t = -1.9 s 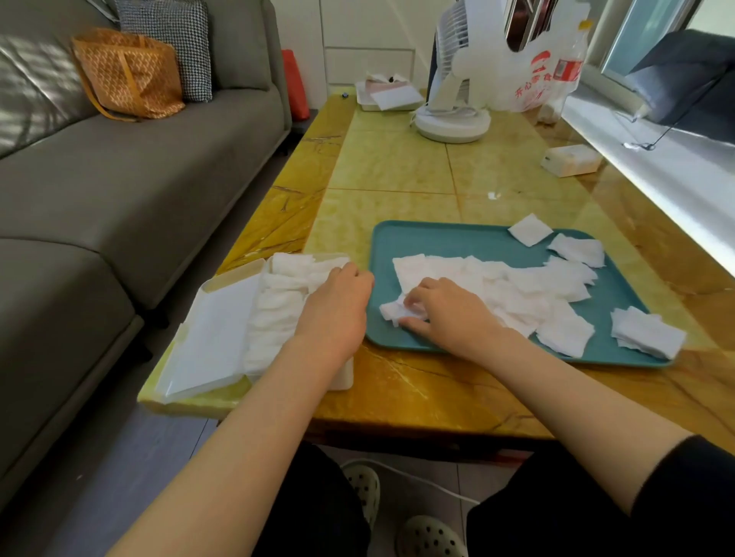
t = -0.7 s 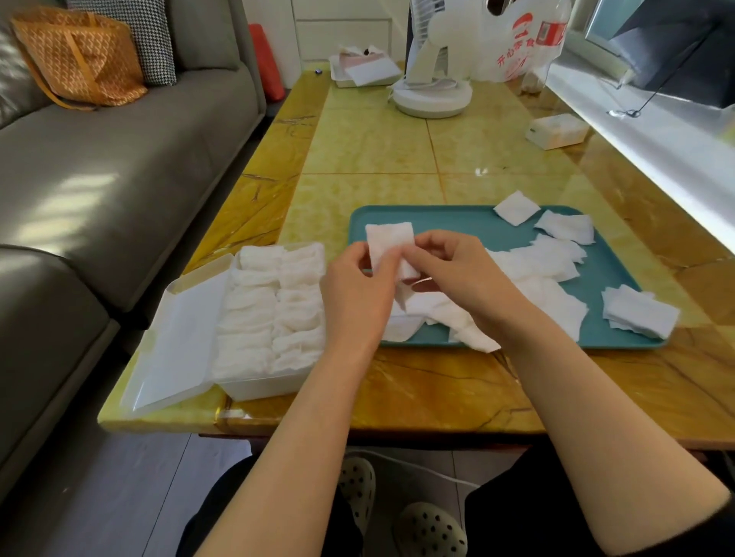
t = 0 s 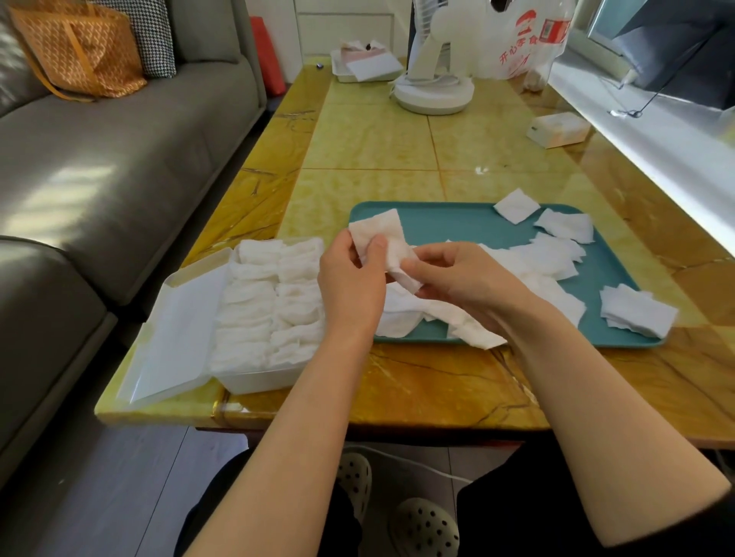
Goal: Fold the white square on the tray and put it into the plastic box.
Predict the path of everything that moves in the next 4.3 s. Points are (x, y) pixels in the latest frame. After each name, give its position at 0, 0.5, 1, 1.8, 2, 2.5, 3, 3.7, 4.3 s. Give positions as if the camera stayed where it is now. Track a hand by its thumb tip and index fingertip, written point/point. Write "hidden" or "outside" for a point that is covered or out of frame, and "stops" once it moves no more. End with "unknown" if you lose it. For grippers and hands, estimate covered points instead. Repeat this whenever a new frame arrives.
stack of white cotton squares: (382, 239) (377, 250) (401, 245) (399, 251) (403, 252) (405, 252) (410, 251) (397, 250) (397, 249)
left hand: (376, 234)/(384, 231) (375, 246)/(389, 245) (374, 230)/(404, 238) (402, 238)/(421, 239) (400, 241)/(420, 240) (405, 242)/(424, 240) (410, 250)/(430, 244) (388, 237)/(412, 237) (408, 241)/(424, 249)
right hand: (398, 260)/(389, 263) (424, 230)/(411, 238) (413, 241)/(409, 254) (407, 237)/(410, 234) (418, 229)/(418, 232) (412, 235)/(419, 236) (421, 231)/(433, 212) (433, 216)/(428, 214) (408, 246)/(409, 247)

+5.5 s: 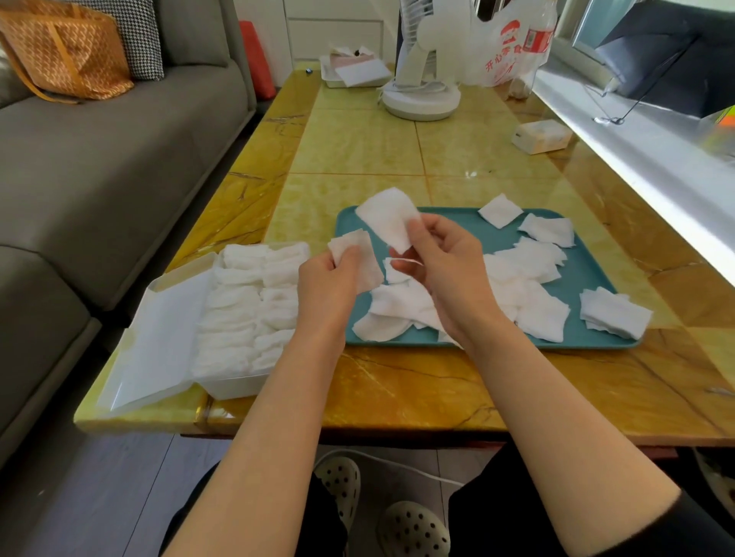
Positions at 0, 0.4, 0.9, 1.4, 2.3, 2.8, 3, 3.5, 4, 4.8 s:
stack of white cotton squares: (357, 260) (348, 264) (360, 258) (355, 253) (397, 288) (381, 285) (384, 281) (403, 286) (360, 265) (354, 259)
white cotton square: hidden hidden (381, 324) (381, 324) (436, 296) (398, 259) (387, 275) hidden hidden hidden
white cotton square: hidden hidden hidden hidden hidden hidden hidden hidden (423, 320) (422, 260)
left hand: (360, 244)/(366, 258) (348, 247)/(362, 241) (334, 230)/(373, 245) (350, 251)/(360, 246) (393, 282)/(410, 271) (396, 291)/(412, 275) (387, 288)/(421, 280) (382, 256)/(429, 265) (364, 260)/(372, 259) (353, 265)/(361, 246)
right hand: (409, 221)/(395, 224) (378, 236)/(371, 242) (374, 265)/(377, 270) (397, 313)/(380, 294) (448, 283)/(449, 276) (414, 264)/(406, 267) (405, 282)/(405, 279) (422, 287)/(427, 289) (438, 299)/(427, 276) (430, 252)/(438, 276)

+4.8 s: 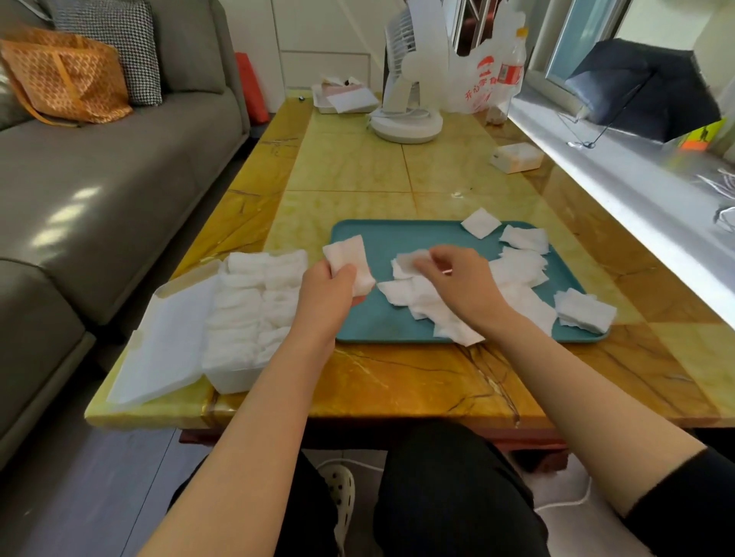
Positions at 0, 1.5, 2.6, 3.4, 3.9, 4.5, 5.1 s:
stack of white cotton squares: (349, 263) (356, 271) (279, 231) (288, 267) (298, 268) (285, 275) (285, 275)
left hand: (348, 268)/(356, 251) (345, 263)/(356, 274) (294, 274)/(295, 259) (288, 279)/(283, 265) (283, 269)/(288, 255) (398, 311)/(380, 301) (393, 311)/(389, 303)
right hand: (417, 256)/(425, 278) (353, 226)/(345, 236) (286, 233)/(282, 225) (287, 253)/(282, 255) (328, 265)/(299, 238) (407, 305)/(412, 279) (402, 277)/(405, 269)

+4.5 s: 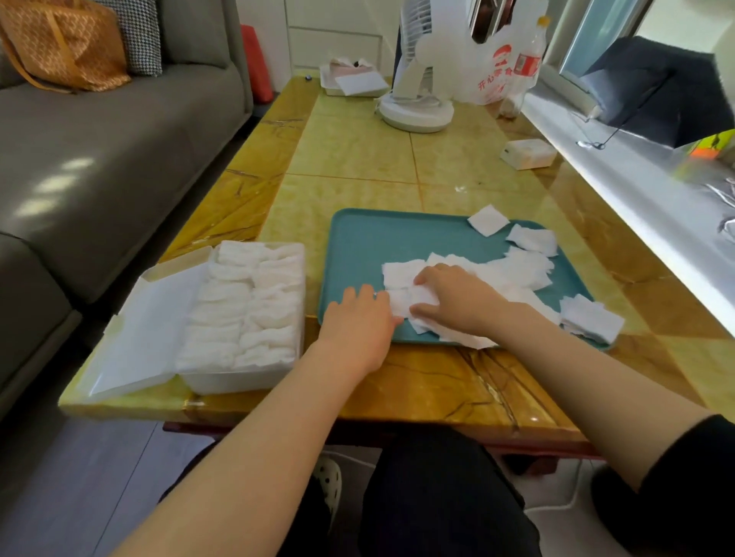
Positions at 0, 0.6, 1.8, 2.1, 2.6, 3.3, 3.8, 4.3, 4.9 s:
stack of white cotton squares: (403, 274) (392, 276) (374, 253) (355, 257) (339, 250) (346, 253) (335, 248) (361, 245) (389, 264)
white cotton square: (409, 301) (409, 301) (409, 301) (393, 301) (396, 272) (367, 307) (390, 254) (380, 242) hidden
left hand: (397, 310)/(379, 298) (392, 309)/(388, 300) (370, 250)/(376, 247) (347, 254)/(353, 248) (334, 248)/(338, 253) (337, 252)/(343, 255) (325, 248)/(333, 245) (364, 252)/(385, 251) (377, 260)/(400, 260)
right hand: (407, 303)/(413, 276) (403, 273)/(406, 264) (390, 255)/(391, 258) (387, 300)/(395, 294) (410, 257)/(404, 264) (370, 308)/(388, 286) (387, 267)/(406, 250) (372, 259)/(366, 255) (396, 247)/(398, 240)

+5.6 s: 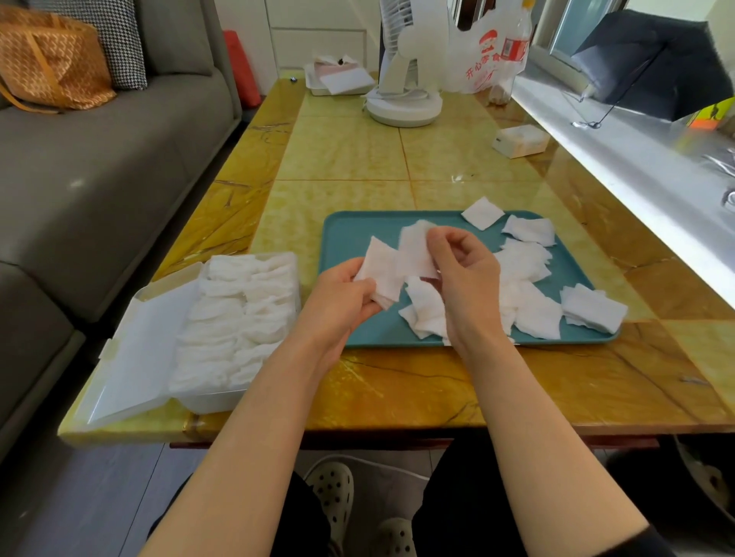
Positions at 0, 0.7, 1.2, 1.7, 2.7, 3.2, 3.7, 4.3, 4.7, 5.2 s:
stack of white cotton squares: (380, 271) (390, 268) (383, 272) (379, 297) (394, 299) (392, 275) (385, 276) (407, 265) (413, 271) (370, 247)
white cotton square: hidden hidden hidden hidden (473, 306) (439, 257) (442, 251) (423, 264) (420, 269) hidden
left hand: (373, 285)/(393, 258) (382, 284)/(410, 260) (377, 270)/(392, 263) (387, 279)/(394, 280) (385, 283)/(385, 278) (379, 261)/(381, 261) (371, 263)/(369, 273) (422, 257)/(436, 250) (404, 251)/(427, 260) (367, 243)/(372, 254)
right hand: (432, 231)/(427, 233) (411, 242)/(414, 251) (398, 249)/(400, 244) (387, 270)/(388, 271) (478, 288)/(476, 296) (441, 225)/(437, 234) (453, 225)/(445, 233) (430, 251)/(433, 248) (423, 254)/(432, 253) (414, 266)/(406, 249)

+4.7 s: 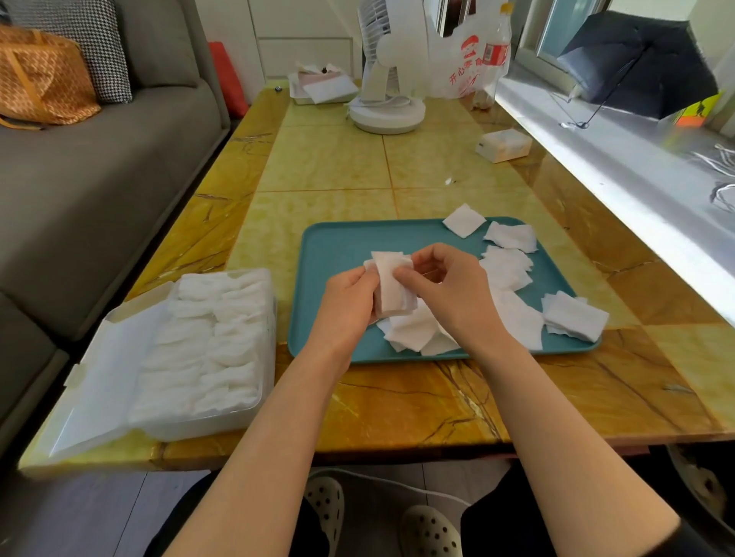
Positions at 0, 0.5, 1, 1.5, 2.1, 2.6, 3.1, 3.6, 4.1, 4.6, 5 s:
stack of white cotton squares: (387, 285) (342, 262) (332, 264) (329, 263) (352, 279) (354, 281) (343, 274) (357, 268) (350, 276) (362, 296) (355, 297)
white cotton square: hidden (362, 307) (354, 319) (367, 297) (372, 277) (358, 278) (374, 235) (359, 267) hidden hidden hidden
white cotton square: hidden hidden hidden hidden hidden hidden hidden hidden (404, 295) (406, 283) (374, 264)
left hand: (377, 264)/(401, 273) (339, 257)/(343, 269) (327, 258)/(331, 270) (323, 258)/(331, 269) (363, 274)/(381, 269) (344, 265)/(363, 274) (329, 259)/(348, 262) (340, 241)/(371, 259) (347, 266)/(354, 268) (359, 281)/(356, 272) (357, 274)/(362, 269)
right hand: (397, 267)/(405, 267) (389, 279)/(381, 262) (357, 312)/(361, 282) (370, 289)/(379, 287) (368, 269)/(371, 276) (361, 299)/(371, 284) (381, 247)/(373, 256) (357, 271)/(358, 289) (407, 304)/(405, 282) (415, 273)/(416, 272) (383, 262)/(375, 267)

